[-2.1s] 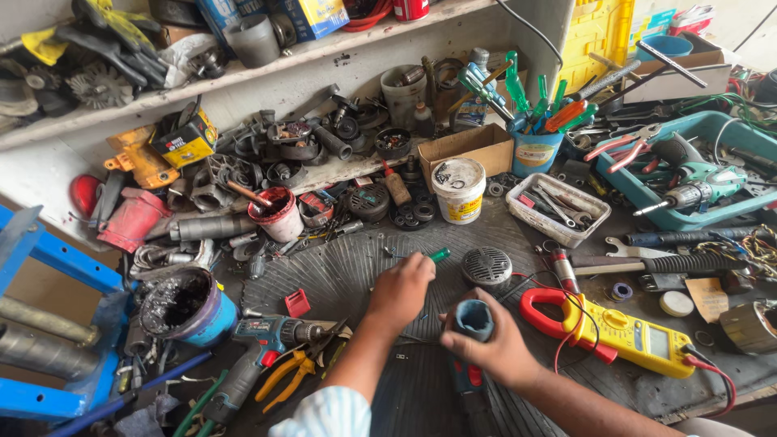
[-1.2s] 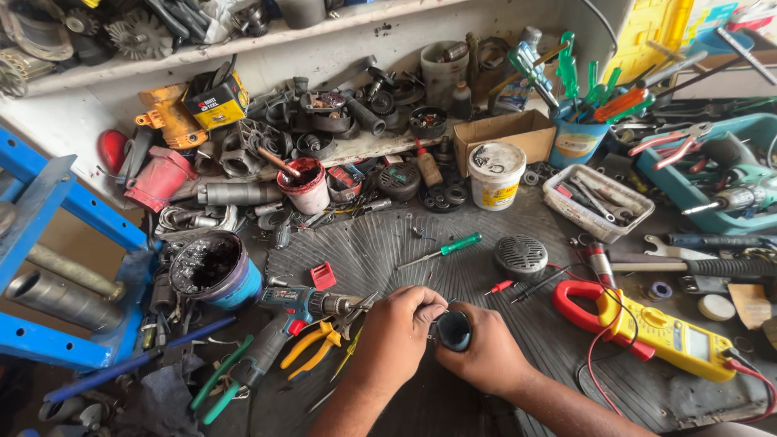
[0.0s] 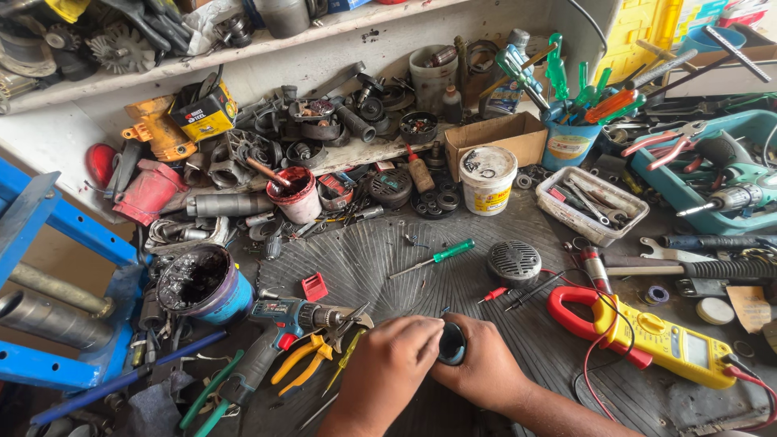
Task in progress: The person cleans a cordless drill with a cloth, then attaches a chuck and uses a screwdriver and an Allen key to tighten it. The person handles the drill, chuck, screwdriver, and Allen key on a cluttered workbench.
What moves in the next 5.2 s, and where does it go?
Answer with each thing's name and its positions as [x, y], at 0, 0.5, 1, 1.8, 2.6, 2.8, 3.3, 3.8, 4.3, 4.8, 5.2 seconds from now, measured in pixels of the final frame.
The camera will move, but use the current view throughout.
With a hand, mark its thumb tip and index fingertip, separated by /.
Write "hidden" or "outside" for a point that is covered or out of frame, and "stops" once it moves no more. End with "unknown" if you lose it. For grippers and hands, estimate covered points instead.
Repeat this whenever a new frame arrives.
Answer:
teal and black cordless drill: [452, 345] [455, 350] [455, 364] [498, 368] [497, 361] [487, 387] [476, 401] [469, 401] [472, 395] [467, 396] [465, 400]
left hand: [439, 337]/[437, 322] [439, 352]/[439, 336] [436, 344]/[429, 347] [423, 328]/[426, 320] [417, 355]/[414, 352] [414, 351]/[411, 348] [418, 349]/[409, 339] [423, 325]/[433, 308] [451, 408]/[452, 395] [448, 419]/[444, 404] [447, 422]/[445, 403]
right hand: [431, 361]/[441, 339] [438, 370]/[444, 347] [438, 385]/[441, 364] [466, 359]/[469, 347] [459, 373]/[465, 351] [476, 425]/[466, 388] outside/[461, 410] outside/[445, 411] [459, 425]/[452, 390] [453, 430]/[446, 396] [451, 436]/[445, 393]

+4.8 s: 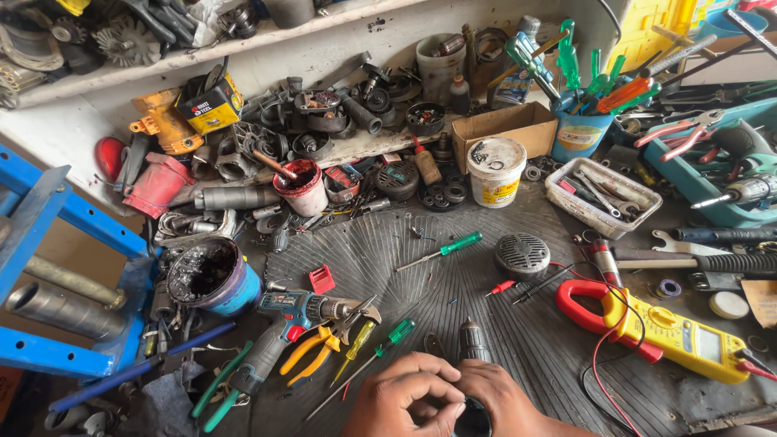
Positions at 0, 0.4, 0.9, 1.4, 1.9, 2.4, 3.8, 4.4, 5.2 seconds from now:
teal and black cordless drill: [475, 388] [472, 393] [473, 395] [469, 398] [470, 400] [471, 397] [442, 382] [455, 343] [456, 344]
grey-blue cloth: [165, 401] [165, 401] [165, 401] [165, 401] [165, 401] [165, 401] [165, 401] [165, 401] [82, 367]
left hand: [456, 413]/[452, 397] [455, 415]/[453, 397] [454, 412]/[446, 406] [450, 409]/[451, 370] [455, 410]/[455, 363] [458, 411]/[457, 362] [430, 410]/[422, 364] [254, 365]/[250, 347] [20, 405]/[22, 410]
right hand: [460, 422]/[453, 389] [459, 428]/[452, 385] [457, 427]/[452, 389] [452, 424]/[454, 403] [453, 435]/[452, 400] [451, 431]/[451, 400] [456, 409]/[441, 356] [446, 363]/[452, 311] [433, 349]/[477, 327]

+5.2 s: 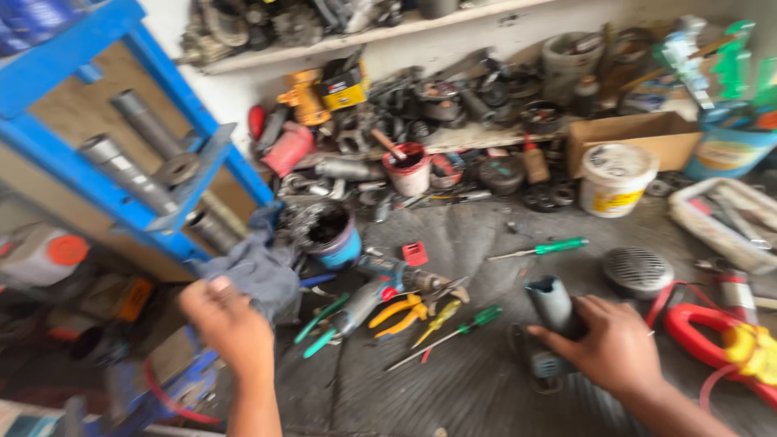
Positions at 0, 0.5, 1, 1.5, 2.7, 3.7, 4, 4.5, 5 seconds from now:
teal and black cordless drill: [554, 330] [542, 376] [555, 354] [551, 356] [517, 316] [564, 339] [564, 335] [560, 290] [560, 290]
grey-blue cloth: [253, 269] [552, 329] [553, 301] [537, 287] [567, 295] [532, 264] [503, 321] [548, 339] [591, 355]
left hand: [220, 282]/[217, 288] [526, 333]/[510, 318] [550, 303]/[535, 289] [533, 298]/[529, 283] [579, 327]/[563, 301] [515, 232]/[505, 236] [483, 272]/[488, 272] [471, 280]/[493, 306] [549, 354]/[526, 320]
right hand: [531, 329]/[579, 319] [553, 345]/[564, 336] [546, 341]/[569, 328] [545, 315]/[541, 300] [565, 363]/[582, 323] [556, 374]/[585, 309] [551, 388]/[585, 286] [559, 341]/[540, 318] [594, 306]/[604, 312]

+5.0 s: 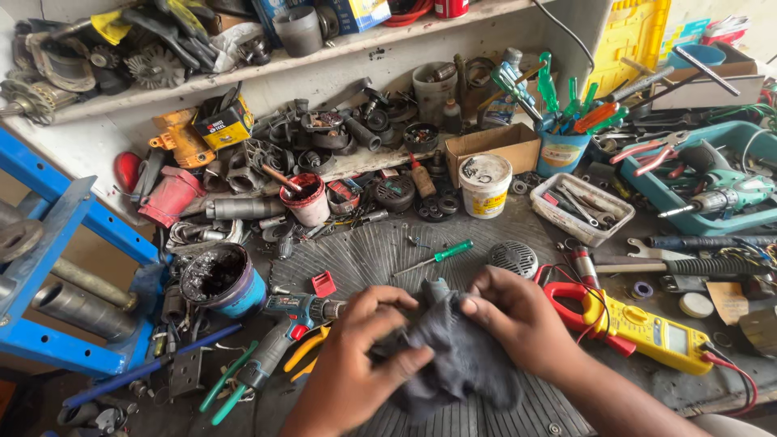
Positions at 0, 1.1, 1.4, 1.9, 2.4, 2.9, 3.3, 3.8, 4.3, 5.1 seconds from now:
teal and black cordless drill: [435, 295] [437, 292] [439, 300] [443, 314] [446, 331] [444, 347] [453, 345] [456, 347] [469, 336] [446, 344]
grey-blue cloth: [459, 352] [421, 315] [425, 305] [420, 286] [397, 261] [345, 280] [404, 329] [411, 325] [424, 328] [403, 328]
left hand: [422, 361]/[401, 334] [497, 357]/[451, 312] [498, 320]/[452, 311] [479, 286]/[436, 283] [430, 236]/[418, 251] [331, 286]/[328, 270] [433, 413]/[421, 354] [424, 367]/[433, 351] [435, 387]/[436, 347] [402, 358]/[422, 336]
right hand: [463, 305]/[473, 308] [464, 323]/[460, 301] [465, 346]/[473, 311] [450, 364]/[468, 296] [446, 366]/[461, 300] [453, 395]/[453, 311] [443, 382]/[437, 339] [446, 372]/[448, 330] [450, 376]/[451, 324] [437, 392]/[426, 345]

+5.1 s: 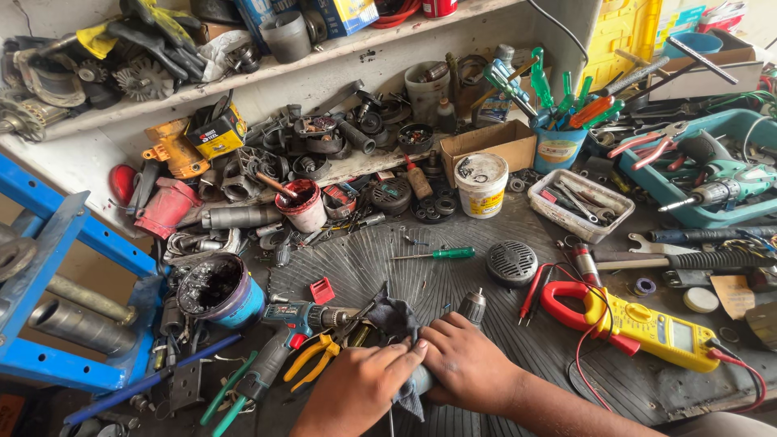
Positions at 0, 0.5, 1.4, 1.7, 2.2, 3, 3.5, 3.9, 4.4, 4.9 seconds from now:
teal and black cordless drill: [443, 352] [444, 355] [466, 369] [448, 354] [448, 339] [459, 351] [460, 342] [459, 341] [458, 342] [465, 349]
grey-blue cloth: [398, 337] [404, 365] [418, 357] [353, 308] [341, 315] [340, 304] [269, 307] [359, 339] [226, 362] [456, 314]
left hand: [398, 368]/[417, 345] [390, 368]/[402, 350] [404, 359]/[406, 338] [338, 339]/[345, 310] [433, 370]/[426, 323] [351, 335]/[327, 312] [213, 317]/[212, 310] [311, 311]/[311, 335] [349, 341]/[350, 324] [442, 364]/[440, 353]
right hand: [435, 401]/[422, 353] [442, 390]/[427, 350] [478, 424]/[476, 331] [455, 428]/[447, 331] [463, 375]/[458, 327] [457, 401]/[488, 321] [493, 358]/[457, 307] [495, 355]/[472, 316] [494, 363]/[460, 304] [496, 364]/[473, 322]

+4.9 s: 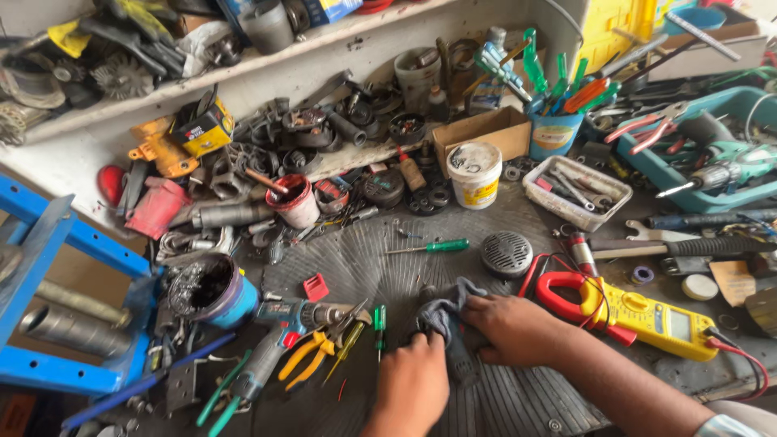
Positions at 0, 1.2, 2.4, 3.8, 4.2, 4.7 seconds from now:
teal and black cordless drill: [456, 346] [439, 321] [437, 336] [436, 340] [418, 352] [446, 378]
grey-blue cloth: [447, 311] [430, 337] [407, 350] [361, 358] [365, 359] [387, 332]
left hand: [434, 362]/[433, 350] [426, 378]/[430, 350] [422, 394]/[416, 363] [331, 304]/[328, 317] [343, 323]/[354, 328] [416, 363]/[404, 340]
right hand: [489, 360]/[465, 318] [457, 383]/[452, 296] [442, 404]/[440, 300] [437, 400]/[445, 305] [416, 424]/[432, 310] [474, 314]/[434, 379]

